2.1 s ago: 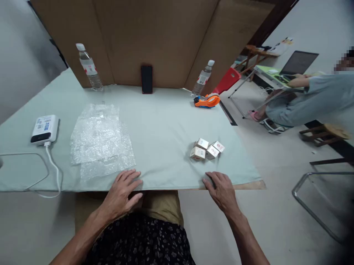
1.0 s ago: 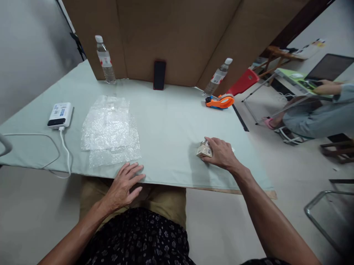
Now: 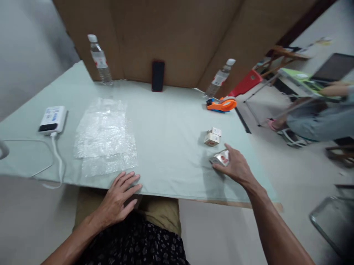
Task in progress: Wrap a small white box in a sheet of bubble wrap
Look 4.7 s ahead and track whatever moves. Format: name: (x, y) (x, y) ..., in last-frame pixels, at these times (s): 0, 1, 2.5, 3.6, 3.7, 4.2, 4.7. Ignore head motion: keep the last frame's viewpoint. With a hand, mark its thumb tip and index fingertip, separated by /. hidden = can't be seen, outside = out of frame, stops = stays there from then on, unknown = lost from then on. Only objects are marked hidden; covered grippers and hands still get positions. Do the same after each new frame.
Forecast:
small white box with red logo: (220, 158) (208, 152) (221, 155) (164, 152) (164, 152) (169, 151) (167, 154)
clear bubble wrap sheet: (109, 155) (108, 147) (165, 153) (163, 153) (163, 152) (168, 143) (167, 145)
left hand: (133, 196)/(143, 185) (87, 162)/(89, 154) (148, 175)/(154, 176) (155, 176)/(156, 178) (156, 173)/(157, 175) (164, 149)/(164, 150) (162, 151)/(163, 153)
right hand: (214, 162)/(224, 143) (131, 134)/(131, 126) (216, 158)/(222, 152) (167, 157)/(166, 149) (166, 158)/(166, 148) (174, 154)/(176, 154) (173, 153)/(174, 155)

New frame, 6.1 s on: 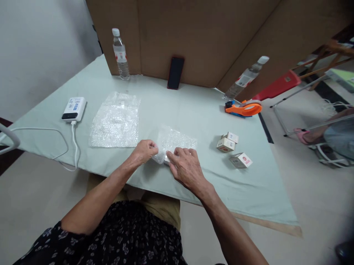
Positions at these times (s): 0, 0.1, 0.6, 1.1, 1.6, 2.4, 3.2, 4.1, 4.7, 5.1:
small white box with red logo: (167, 158) (167, 158) (170, 159) (172, 161) (175, 162) (176, 162) (171, 161) (172, 160) (173, 162) (175, 163)
clear bubble wrap sheet: (175, 145) (178, 146) (180, 145) (181, 146) (176, 150) (177, 151) (171, 149) (172, 149) (173, 151) (176, 156)
left hand: (158, 151)/(157, 150) (162, 150)/(162, 150) (170, 153)/(172, 153) (169, 159)/(175, 158) (168, 162)/(173, 162) (169, 162)/(173, 164) (169, 165)/(174, 148) (172, 161)/(177, 157) (172, 162)/(179, 155) (172, 161)/(176, 157)
right hand: (171, 161)/(168, 156) (171, 161)/(168, 157) (173, 162)/(171, 161) (176, 164)/(173, 161) (188, 162)/(197, 156) (185, 161)/(187, 166) (174, 167)/(172, 161) (183, 152)/(182, 150) (174, 142)/(179, 146) (175, 143)/(176, 146)

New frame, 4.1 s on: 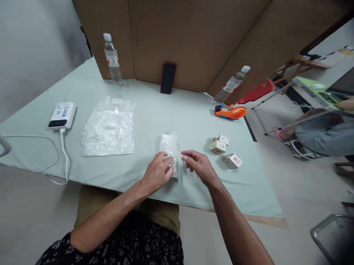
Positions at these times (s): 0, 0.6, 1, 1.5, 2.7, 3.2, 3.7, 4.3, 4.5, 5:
clear bubble wrap sheet: (169, 154) (170, 155) (173, 160) (170, 166) (168, 164) (168, 164) (165, 163) stops
left hand: (169, 166)/(174, 161) (169, 167)/(176, 160) (169, 166)/(173, 161) (167, 167)/(168, 159) (169, 171)/(167, 148) (170, 167)/(167, 146) (166, 163)/(163, 145) (166, 161)/(164, 145) (166, 160)/(163, 145) (164, 157)/(162, 146)
right hand: (180, 157)/(178, 154) (170, 146)/(175, 149) (171, 148)/(172, 150) (171, 169)/(169, 164) (166, 171)/(168, 159) (171, 170)/(177, 145) (169, 161)/(170, 147) (167, 154)/(166, 148) (167, 156)/(165, 153) (163, 169)/(162, 151)

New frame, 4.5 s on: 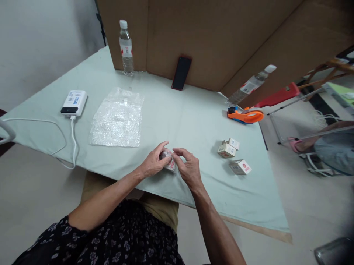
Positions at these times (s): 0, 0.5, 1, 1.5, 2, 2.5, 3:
small white box with red logo: (170, 162) (169, 160) (170, 158) (169, 159) (169, 159) (181, 156) (173, 157)
clear bubble wrap sheet: (170, 160) (169, 159) (169, 158) (169, 158) (169, 158) (178, 156) (171, 157)
right hand: (173, 153)/(171, 150) (167, 166)/(169, 148) (168, 164)/(169, 148) (174, 163)/(177, 148) (166, 165)/(168, 153) (177, 161)/(181, 151) (170, 163)/(173, 151)

